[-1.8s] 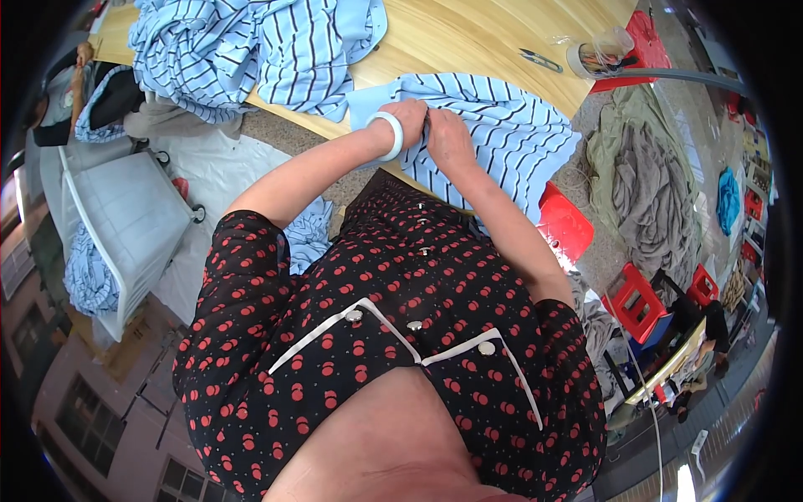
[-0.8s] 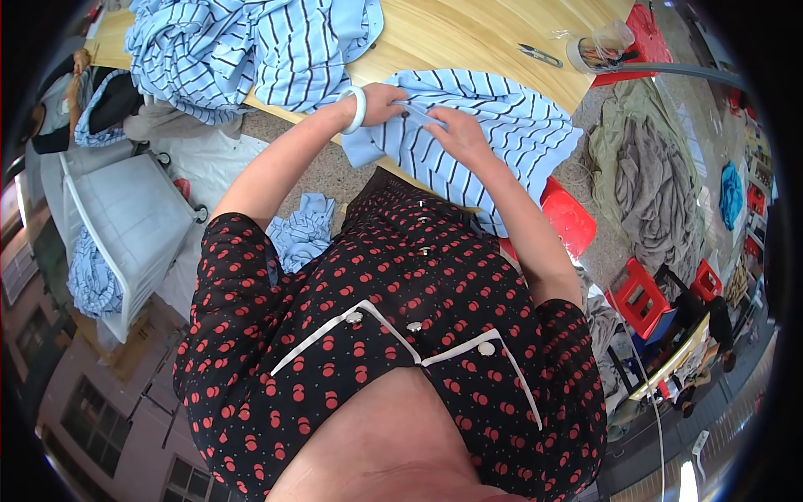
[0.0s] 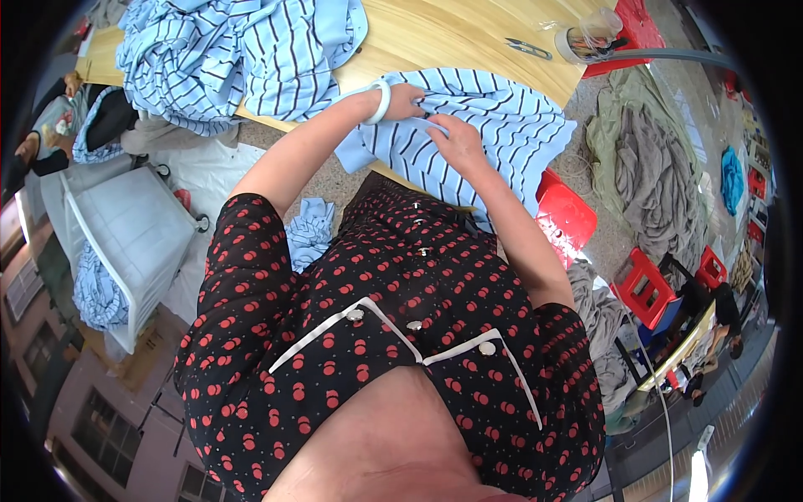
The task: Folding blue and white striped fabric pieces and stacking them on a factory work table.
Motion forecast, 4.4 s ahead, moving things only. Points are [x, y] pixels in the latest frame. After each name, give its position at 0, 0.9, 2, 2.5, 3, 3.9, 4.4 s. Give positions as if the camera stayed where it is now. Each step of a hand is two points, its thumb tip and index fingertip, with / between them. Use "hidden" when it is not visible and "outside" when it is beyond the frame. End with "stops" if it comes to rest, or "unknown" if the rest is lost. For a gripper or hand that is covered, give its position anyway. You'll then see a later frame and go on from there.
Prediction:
left hand: [422, 117]/[419, 107] [428, 119]/[422, 115] [429, 116]/[423, 112] [426, 117]/[420, 116] [422, 115]/[411, 118] [441, 117]/[436, 110] [448, 121]/[454, 114]
right hand: [430, 131]/[432, 126] [436, 130]/[435, 123] [442, 117]/[441, 117] [443, 122]/[440, 119] [441, 118]/[437, 113] [451, 129]/[451, 127] [460, 128]/[458, 122]

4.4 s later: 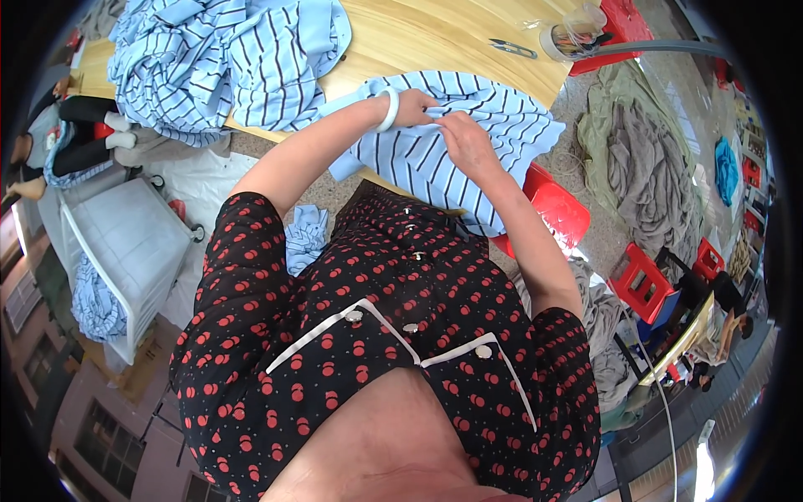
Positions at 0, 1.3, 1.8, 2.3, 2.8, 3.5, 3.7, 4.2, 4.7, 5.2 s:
light blue striped polo shirt: [454, 144] [448, 146] [448, 148] [450, 149] [470, 158] [357, 352] [337, 416] hidden hidden hidden
left hand: [433, 124]/[439, 117] [442, 124]/[434, 119] [437, 123]/[436, 120] [435, 119]/[430, 117] [446, 136]/[446, 136] [319, 399]/[310, 394] [338, 501]/[330, 497] [245, 306]/[240, 308] [319, 72]/[275, 63] [240, 76]/[243, 60]
right hand: [444, 131]/[441, 125] [456, 125]/[449, 117] [457, 125]/[450, 116] [457, 118]/[452, 110] [459, 132]/[459, 112] [422, 144]/[423, 137] [395, 153]/[394, 145] [437, 149]/[423, 127] [441, 159]/[429, 123] [437, 155]/[426, 120]

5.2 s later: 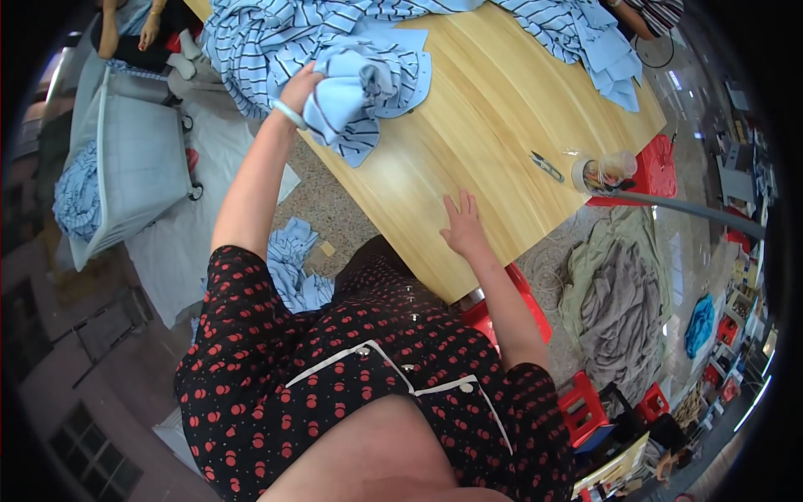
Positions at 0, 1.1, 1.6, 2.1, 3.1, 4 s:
light blue striped polo shirt: [358, 88] [439, 100] [450, 203] [617, 332] [441, 183] [466, 175]
small metal thread snips: [547, 167] [547, 167] hidden hidden [543, 163] [544, 201]
left hand: [324, 78]/[333, 66] [307, 13]/outside [457, 202]/[489, 189] [580, 246]/[636, 202] [453, 197]/[461, 192] [499, 182]/[504, 191]
right hand: [444, 231]/[449, 197] [456, 88]/[420, 73] [464, 106]/[456, 108] [751, 244]/[748, 154] [539, 174]/[546, 164] [549, 211]/[539, 199]

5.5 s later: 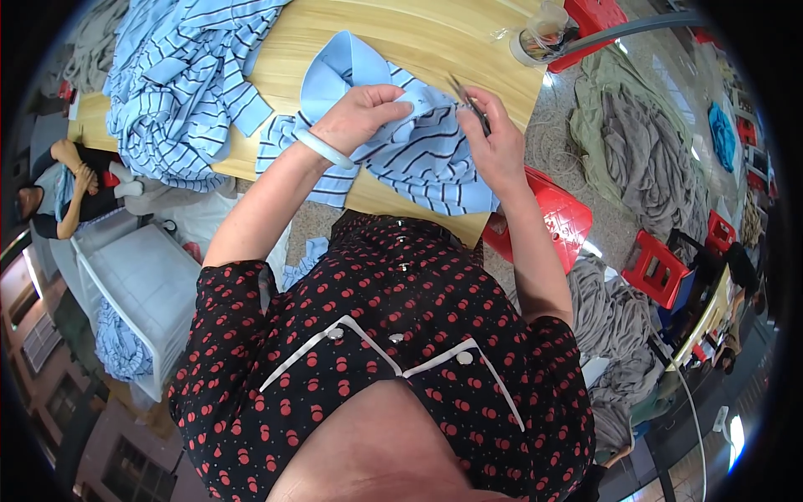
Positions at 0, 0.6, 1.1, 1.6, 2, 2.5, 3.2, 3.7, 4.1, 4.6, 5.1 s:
small metal thread snips: [470, 104] [454, 118] [455, 111] [472, 85] [444, 107] [442, 106] [453, 107] [436, 97] [465, 63] [432, 99] [432, 105]
left hand: [412, 111]/[418, 116] [417, 110]/[426, 110] [423, 115]/[429, 117] [412, 114]/[419, 118] [405, 98]/[414, 99] [404, 101]/[417, 101] [405, 100]/[416, 103] [416, 104]/[423, 111] [403, 113]/[410, 113] [394, 93]/[405, 94] [395, 95]/[405, 96]
right hand: [460, 114]/[470, 92] [448, 127]/[450, 105] [441, 122]/[449, 101] [457, 95]/[466, 77] [440, 119]/[446, 98] [439, 120]/[443, 98] [443, 114]/[449, 95] [424, 106]/[431, 88] [449, 79]/[456, 63] [424, 112]/[432, 88] [428, 113]/[435, 95]

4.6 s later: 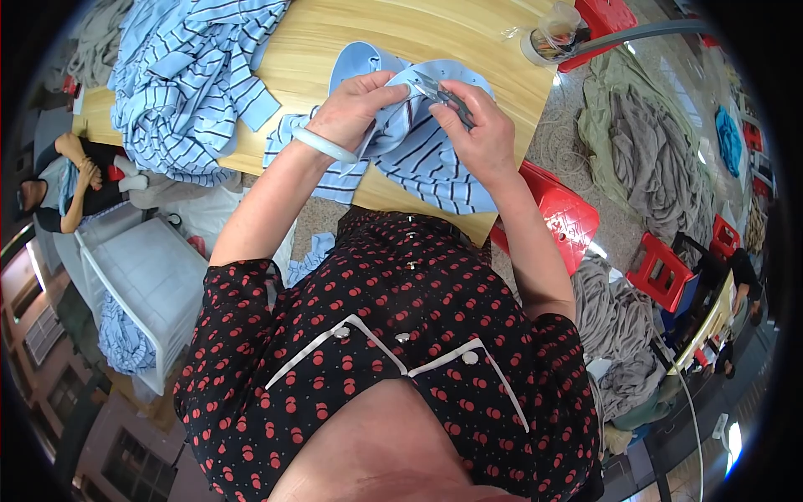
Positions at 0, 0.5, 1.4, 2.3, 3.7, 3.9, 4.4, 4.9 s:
light blue striped polo shirt: [404, 138] [404, 137] [390, 132] [390, 135] [394, 139] [395, 145] [406, 168] [387, 167]
small metal thread snips: [445, 98] [445, 104] [435, 65] [416, 97] [512, 73] stops
left hand: [407, 91]/[417, 92] [407, 93]/[418, 95] [374, 102]/[381, 101] [376, 91]/[381, 102] [471, 168]/[465, 161] [458, 177]/[453, 175] [442, 218]/[434, 219] [462, 223]/[459, 223]
right hand: [436, 111]/[445, 87] [440, 112]/[447, 94] [426, 81]/[435, 55] [417, 107]/[420, 84] [504, 128]/[505, 110] [506, 146]/[501, 128] [462, 189]/[437, 171] [435, 202]/[419, 198]

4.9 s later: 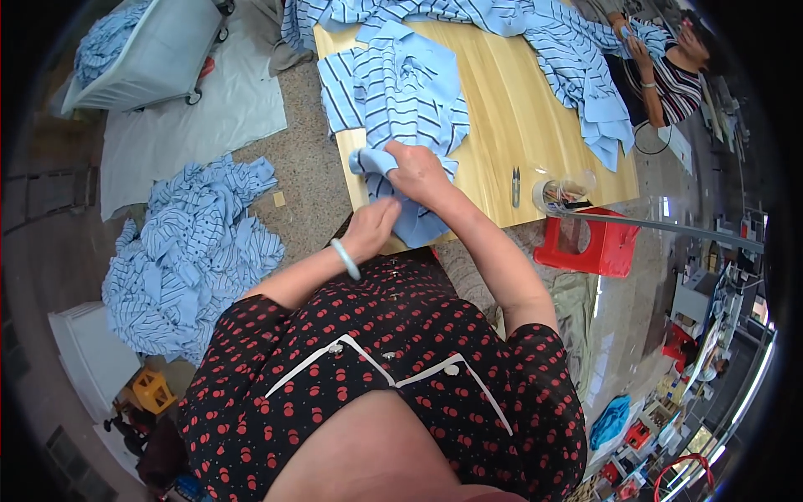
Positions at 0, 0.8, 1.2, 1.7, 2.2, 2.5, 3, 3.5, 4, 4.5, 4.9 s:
light blue striped polo shirt: [399, 119] [391, 116] [389, 110] [386, 121] [390, 117] [396, 117] [380, 140] [328, 164] [268, 175] [205, 166] [213, 139]
left hand: [391, 205]/[387, 208] [390, 165]/[391, 155] [396, 151]/[391, 133] [425, 130]/[414, 101] [449, 128]/[445, 89] [460, 134]/[441, 92] [442, 130]/[445, 123] [295, 205]/[312, 180] [177, 130]/[178, 121] [195, 108]/[194, 98] [176, 145]/[172, 127]
right hand: [396, 168]/[390, 156] [415, 177]/[410, 159] [371, 158]/[366, 149] [333, 165]/[325, 155] [348, 145]/[338, 132] [373, 130]/[364, 118] [367, 173]/[358, 156] [405, 98]/[391, 104] [347, 115]/[356, 112] [215, 152]/[220, 125] [227, 66]/[227, 58]

